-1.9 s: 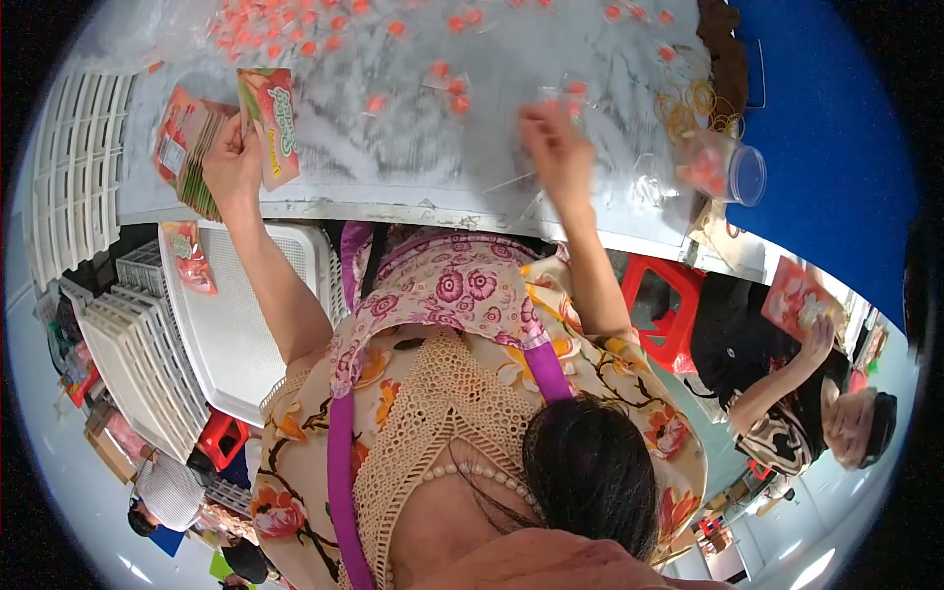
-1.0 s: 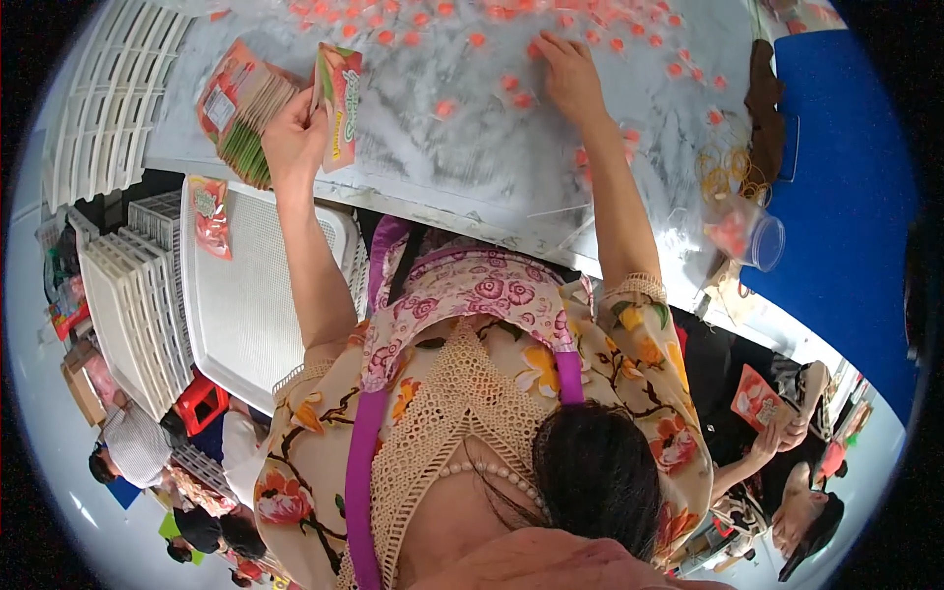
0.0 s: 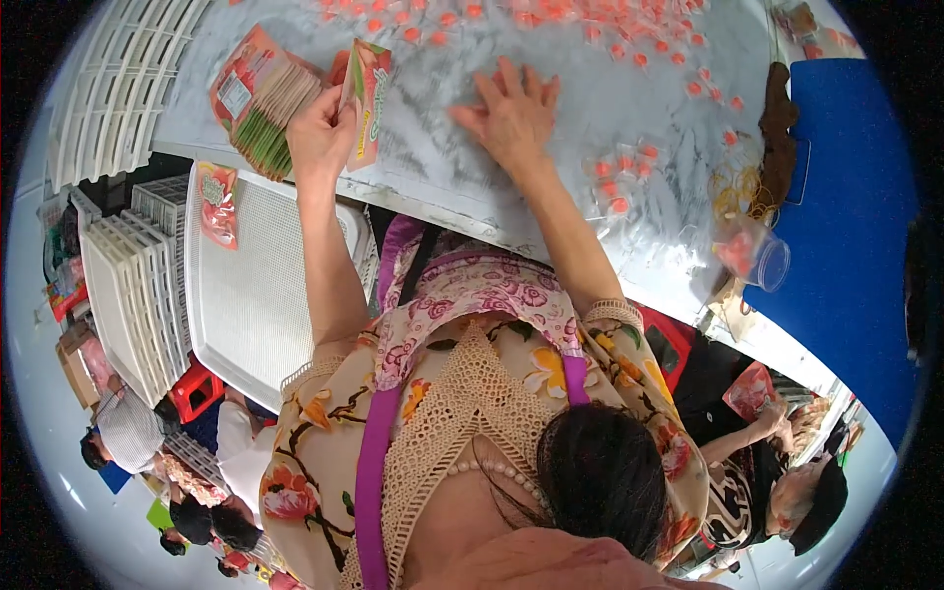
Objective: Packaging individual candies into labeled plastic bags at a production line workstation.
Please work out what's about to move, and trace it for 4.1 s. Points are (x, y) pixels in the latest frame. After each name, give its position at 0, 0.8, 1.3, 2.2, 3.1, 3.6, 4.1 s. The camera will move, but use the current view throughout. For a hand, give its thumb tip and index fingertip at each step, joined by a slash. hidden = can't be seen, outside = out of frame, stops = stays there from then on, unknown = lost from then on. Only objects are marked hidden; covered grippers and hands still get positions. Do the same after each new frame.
orange printed candy pouch: (367, 103) (320, 114) (317, 122) (402, 65) (455, 107) (438, 99) (443, 98)
handful of wrapped pink candies: hidden (414, 51) (406, 64) (520, 131) (545, 149) (535, 121) (516, 124)
left hand: (346, 104)/(347, 87) (298, 142)/(295, 120) (293, 149)/(286, 129) (400, 100)/(405, 71) (518, 131)/(531, 105) (498, 130)/(503, 114) (501, 122)/(512, 105)
right hand: (466, 108)/(487, 76) (419, 49)/(419, 24) (399, 43)/(379, 34) (508, 145)/(504, 115) (535, 160)/(539, 125) (520, 128)/(518, 109) (502, 123)/(505, 127)

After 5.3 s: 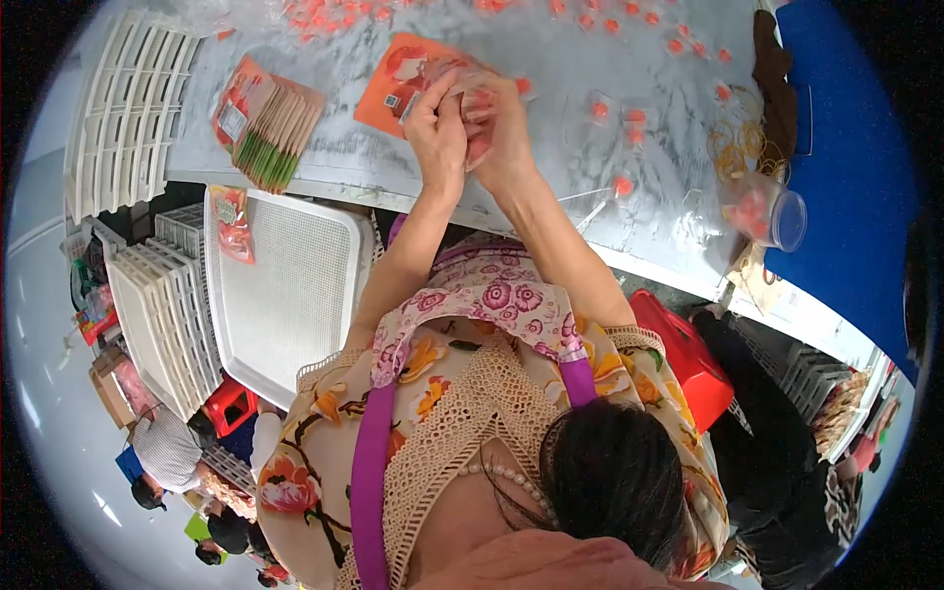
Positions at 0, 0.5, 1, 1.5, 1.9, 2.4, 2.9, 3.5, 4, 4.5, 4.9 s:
orange printed candy pouch: (416, 86) (427, 70) (427, 69) (425, 63) (443, 79) (454, 86) (521, 91) (523, 85) (492, 70) (445, 62) (425, 68)
handful of wrapped pink candies: (478, 121) (489, 118) (463, 95) (430, 70) (440, 85) (450, 89) hidden hidden hidden hidden hidden
handful of wrapped pink candies: (624, 133) (624, 133) (624, 133) (624, 133) (608, 133) (617, 179) (626, 87) (528, 85) hidden hidden hidden
left hand: (451, 92)/(458, 77) (464, 90)/(475, 71) (455, 76)/(465, 57) (405, 47)/(414, 31) (416, 59)/(424, 37) (424, 62)/(434, 39) (499, 64)/(510, 46) (485, 53)/(500, 36) (429, 71)/(451, 53) (389, 56)/(393, 45) (369, 66)/(364, 50)
right hand: (489, 82)/(475, 81) (478, 90)/(470, 76) (478, 94)/(472, 82) (523, 88)/(521, 61) (588, 110)/(598, 92) (617, 179)/(622, 164) (645, 62)/(645, 47) (569, 58)/(579, 17) (557, 55)/(564, 44) (492, 61)/(490, 50) (508, 34)/(508, 26)

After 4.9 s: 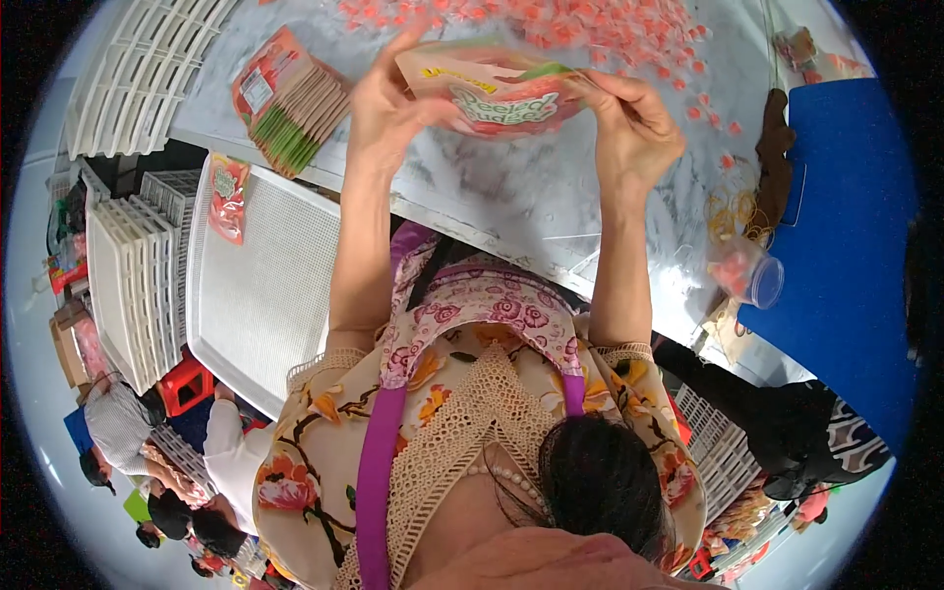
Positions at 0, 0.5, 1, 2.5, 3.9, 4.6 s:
orange printed candy pouch: (494, 93) (458, 121) (406, 140) (242, 200) stops
stack of empty orange pouches: (291, 100) (291, 100) (291, 100) (291, 100) (326, 98) (319, 89)
left hand: (440, 75)/(439, 57) (452, 114)/(451, 97) (384, 137)/(381, 125) (209, 167)/(198, 165) (270, 119)/(257, 124) (492, 132)/(505, 100)
right hand: (576, 83)/(580, 76) (479, 114)/(493, 89) (408, 136)/(432, 105) (344, 49)/(356, 45) (426, 51)/(424, 31) (626, 93)/(620, 83)

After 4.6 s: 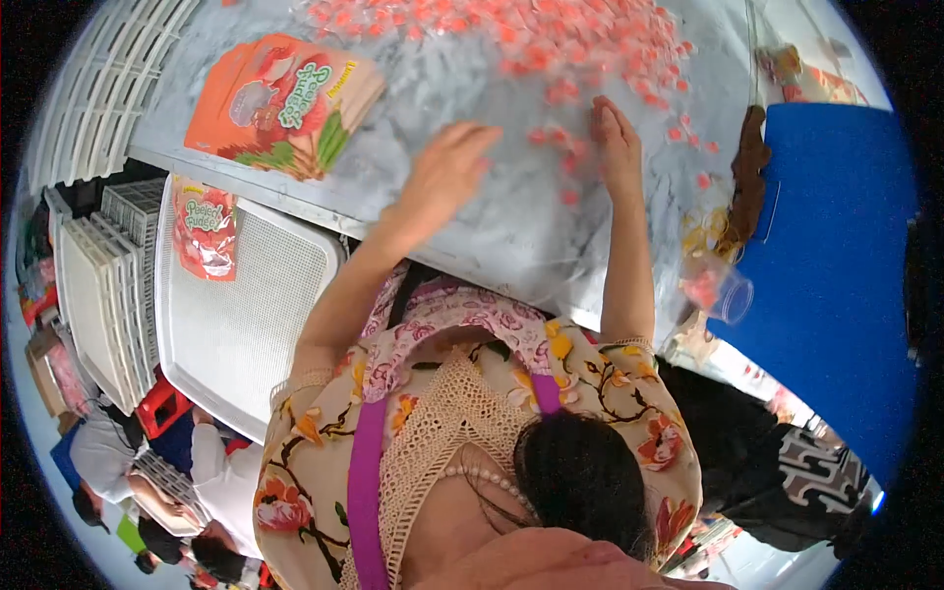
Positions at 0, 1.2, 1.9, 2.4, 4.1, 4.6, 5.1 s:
handful of wrapped pink candies: hidden (565, 220) (536, 214) stops
left hand: (472, 159)/(487, 126) (531, 203)/(539, 173) (519, 211)/(517, 176) (453, 160)/(455, 135) (321, 131)/(305, 103) (291, 126)/(284, 115) (278, 117)/(282, 110)
right hand: (607, 113)/(600, 100) (597, 209)/(595, 188) (624, 214)/(626, 194) (566, 203)/(575, 181) (586, 124)/(594, 104) (664, 155)/(664, 142) (602, 105)/(600, 91)

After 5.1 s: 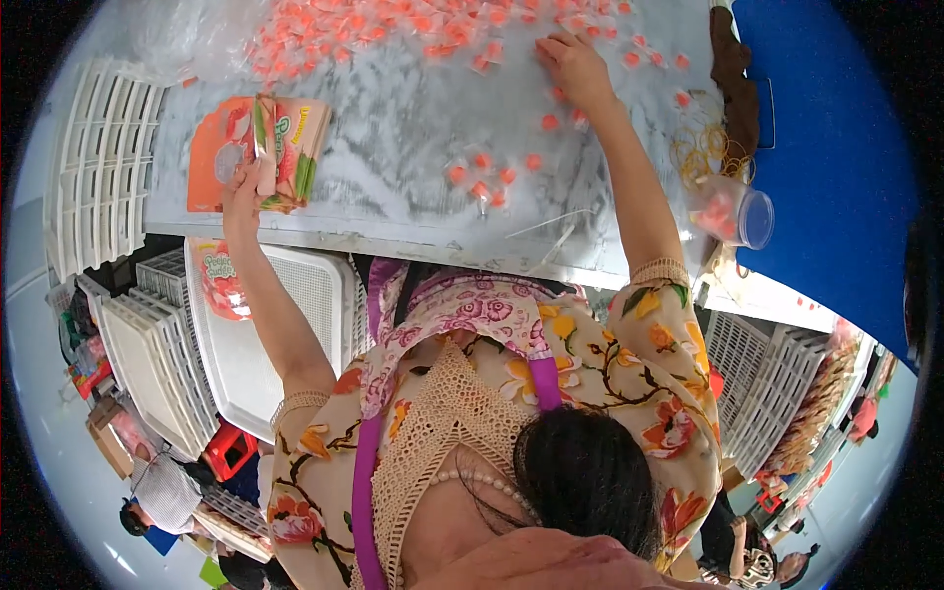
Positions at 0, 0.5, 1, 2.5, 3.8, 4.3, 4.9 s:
handful of wrapped pink candies: (488, 178) (495, 178) (497, 179) (496, 162) (466, 144) (504, 133) (529, 109)
left hand: (257, 165)/(260, 158) (469, 210)/(464, 154) (443, 71)/(439, 32) (464, 138)/(461, 104) (464, 119)/(470, 106) (290, 149)/(276, 137) (280, 143)/(285, 144)
right hand: (547, 55)/(541, 42) (547, 152)/(557, 114) (480, 68)/(471, 45) (510, 208)/(546, 124) (474, 162)/(466, 138) (493, 141)/(490, 118) (506, 114)/(514, 101)

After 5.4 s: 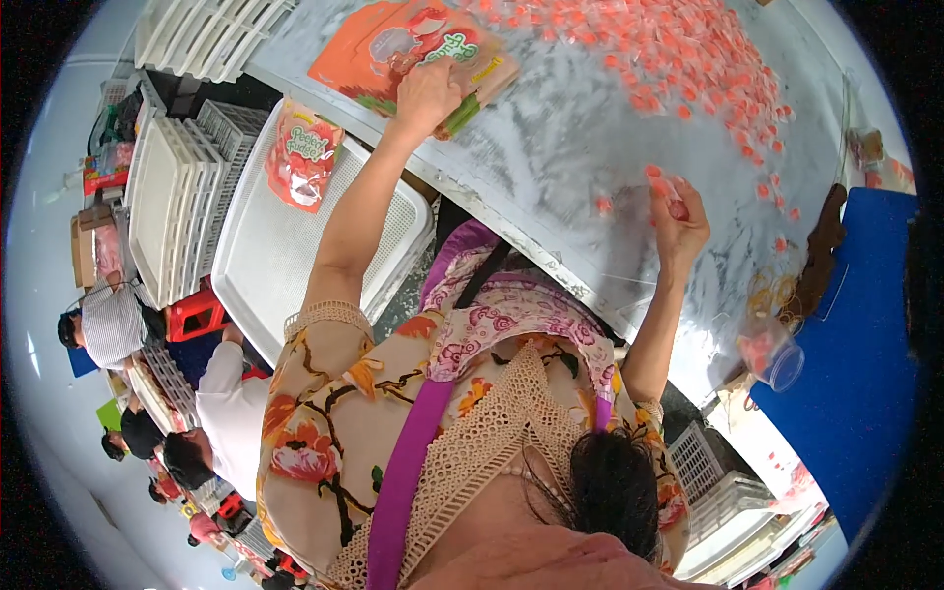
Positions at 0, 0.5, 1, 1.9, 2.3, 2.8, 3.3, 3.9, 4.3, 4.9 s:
orange printed candy pouch: (428, 47) (533, 72) (560, 95) (592, 82) (599, 85) (589, 88) (603, 98) (629, 117) (654, 141) (740, 173)
handful of wrapped pink candies: (670, 196) (611, 188) (590, 168) (616, 175) (614, 143) (618, 149) (628, 160) (626, 163) hidden hidden
left hand: (453, 80)/(453, 66) (547, 117)/(548, 110) (575, 137)/(574, 134) (572, 105)/(577, 97) (575, 110)/(578, 104) (613, 136)/(622, 127) (609, 133)/(617, 125) (627, 154)/(638, 146) (653, 170)/(666, 166) (710, 160)/(728, 144)
right hand: (658, 190)/(671, 179) (620, 189)/(622, 158) (591, 177)/(594, 141) (603, 175)/(606, 153) (599, 137)/(605, 124) (606, 142)/(610, 138) (647, 140)/(646, 134) (637, 153)/(641, 140) (641, 165)/(655, 140) (712, 175)/(725, 152)

